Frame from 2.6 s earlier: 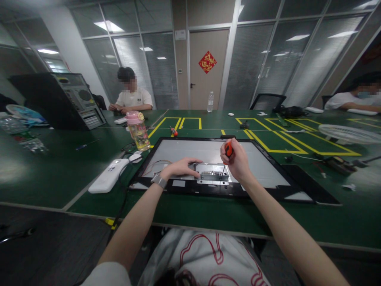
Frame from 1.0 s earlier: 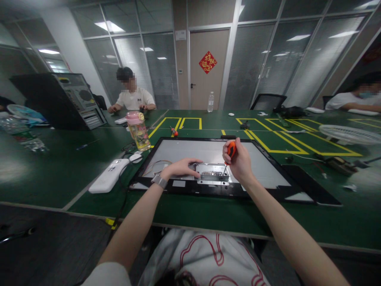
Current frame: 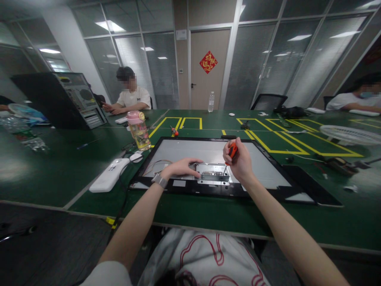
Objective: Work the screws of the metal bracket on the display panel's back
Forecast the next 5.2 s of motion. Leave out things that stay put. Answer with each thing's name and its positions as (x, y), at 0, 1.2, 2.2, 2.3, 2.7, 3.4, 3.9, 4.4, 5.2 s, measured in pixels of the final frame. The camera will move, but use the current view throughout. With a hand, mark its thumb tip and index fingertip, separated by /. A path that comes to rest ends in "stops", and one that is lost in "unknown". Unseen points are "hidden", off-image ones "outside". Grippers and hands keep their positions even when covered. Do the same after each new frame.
orange and black screwdriver: (231, 154) (231, 153) (231, 153) (231, 154) (232, 154) (221, 152) (218, 154) (216, 155) (211, 156)
right hand: (236, 143)/(228, 155) (237, 143)/(226, 155) (234, 145)/(228, 155) (235, 144)/(228, 154) (235, 145)/(230, 154) (213, 158)/(215, 152) (216, 154)/(221, 151) (210, 159)/(214, 153) (210, 162)/(206, 154)

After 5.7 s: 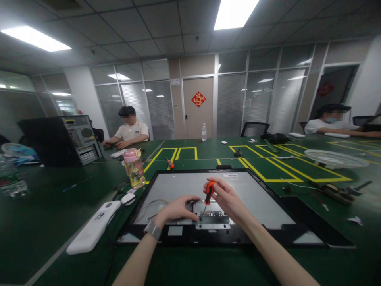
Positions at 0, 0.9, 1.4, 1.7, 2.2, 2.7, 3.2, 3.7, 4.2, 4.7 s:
left hand: (194, 230)/(197, 207) (194, 233)/(196, 208) (193, 232)/(195, 207) (194, 231)/(196, 207) (194, 229)/(196, 207) (195, 229)/(197, 208) (196, 229)/(197, 208) (197, 225)/(197, 207) (193, 211)/(198, 208) (191, 205)/(192, 208)

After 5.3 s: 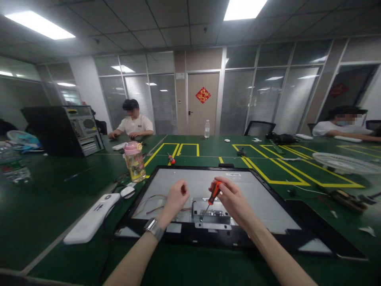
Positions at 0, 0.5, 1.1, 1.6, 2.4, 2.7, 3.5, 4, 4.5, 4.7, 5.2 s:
left hand: (180, 200)/(181, 200) (180, 197)/(180, 201) (177, 196)/(177, 201) (175, 196)/(177, 198) (187, 204)/(189, 206) (186, 205)/(190, 207) stops

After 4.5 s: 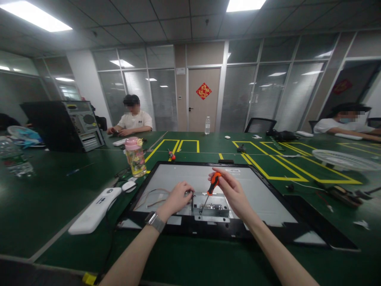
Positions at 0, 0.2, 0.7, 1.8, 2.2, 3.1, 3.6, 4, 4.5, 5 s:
right hand: (217, 185)/(210, 177) (216, 187)/(211, 183) (217, 190)/(212, 186) (214, 187)/(211, 181) (218, 186)/(212, 182) (218, 187)/(213, 183) (219, 186)/(212, 183) (217, 188)/(212, 182) (216, 186)/(209, 177) (215, 189)/(212, 185)

